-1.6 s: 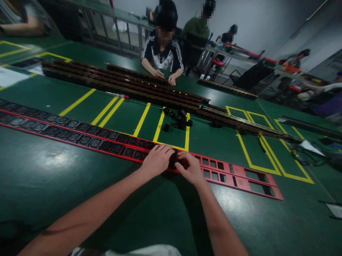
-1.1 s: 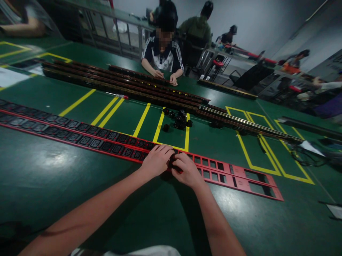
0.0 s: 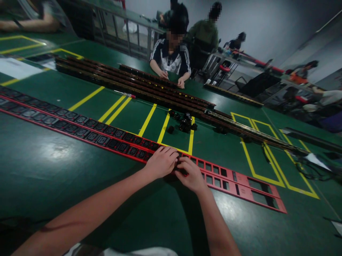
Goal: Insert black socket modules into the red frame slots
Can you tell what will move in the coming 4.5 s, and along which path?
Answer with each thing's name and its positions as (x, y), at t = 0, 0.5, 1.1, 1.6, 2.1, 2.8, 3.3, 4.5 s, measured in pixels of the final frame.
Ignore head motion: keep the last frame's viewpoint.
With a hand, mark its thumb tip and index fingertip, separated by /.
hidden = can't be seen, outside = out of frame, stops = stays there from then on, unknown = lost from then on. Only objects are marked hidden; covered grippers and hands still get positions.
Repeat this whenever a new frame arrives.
pile of black socket modules: (184, 123) (184, 123) (184, 123) (182, 124) (175, 133) (180, 138) stops
black socket module: (221, 129) (221, 129) (221, 129) (221, 129) (221, 129) (221, 129) (221, 129) (212, 125)
left hand: (176, 159)/(178, 157) (177, 161)/(179, 156) (182, 168)/(184, 159) stops
right hand: (177, 170)/(177, 171) (178, 169)/(179, 172) (179, 139)/(182, 131) (178, 130)/(184, 120) (171, 136)/(171, 131) (192, 150)/(186, 143) (187, 119)/(190, 115) (207, 127)/(208, 124)

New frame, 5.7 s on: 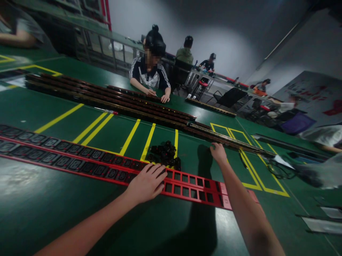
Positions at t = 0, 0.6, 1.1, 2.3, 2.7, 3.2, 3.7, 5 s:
black socket module: (213, 146) (186, 169) (186, 173) (171, 170) (172, 172) (172, 172) (169, 176) hidden
left hand: (164, 185)/(168, 174) (164, 184)/(167, 174) (163, 183)/(167, 174) (161, 181)/(166, 171) (161, 181)/(166, 172) (161, 181)/(167, 173) stops
right hand: (211, 148)/(210, 146) (186, 173)/(185, 166) (181, 176)/(187, 176) (172, 174)/(169, 164) (173, 175)/(170, 163) (171, 175)/(170, 164) (168, 177)/(167, 170) (179, 166)/(179, 161)

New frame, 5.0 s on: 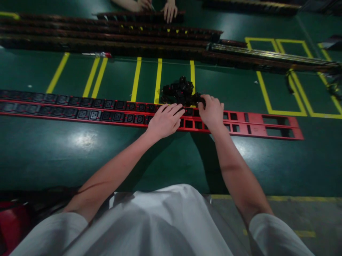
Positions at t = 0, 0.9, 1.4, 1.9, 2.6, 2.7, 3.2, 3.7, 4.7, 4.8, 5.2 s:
black socket module: (201, 102) (202, 103) (206, 103) (201, 103) (200, 109) (200, 111) (202, 104) (199, 105) (199, 109) stops
right hand: (201, 102)/(201, 98) (203, 103)/(198, 101) (204, 106)/(201, 101) (199, 104)/(197, 98) (193, 109)/(192, 106) (194, 111)/(190, 107) (196, 106)/(199, 97) (194, 108)/(195, 99) (195, 109)/(192, 104) stops

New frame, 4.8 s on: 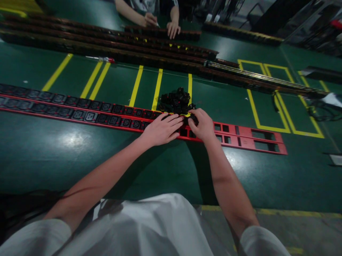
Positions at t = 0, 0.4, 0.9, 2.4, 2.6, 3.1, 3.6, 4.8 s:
right hand: (190, 119)/(187, 114) (189, 120)/(188, 113) (189, 121)/(187, 116) (193, 126)/(187, 119) (193, 126)/(187, 119) (193, 123)/(188, 116) (192, 120)/(189, 115) (189, 120)/(187, 115)

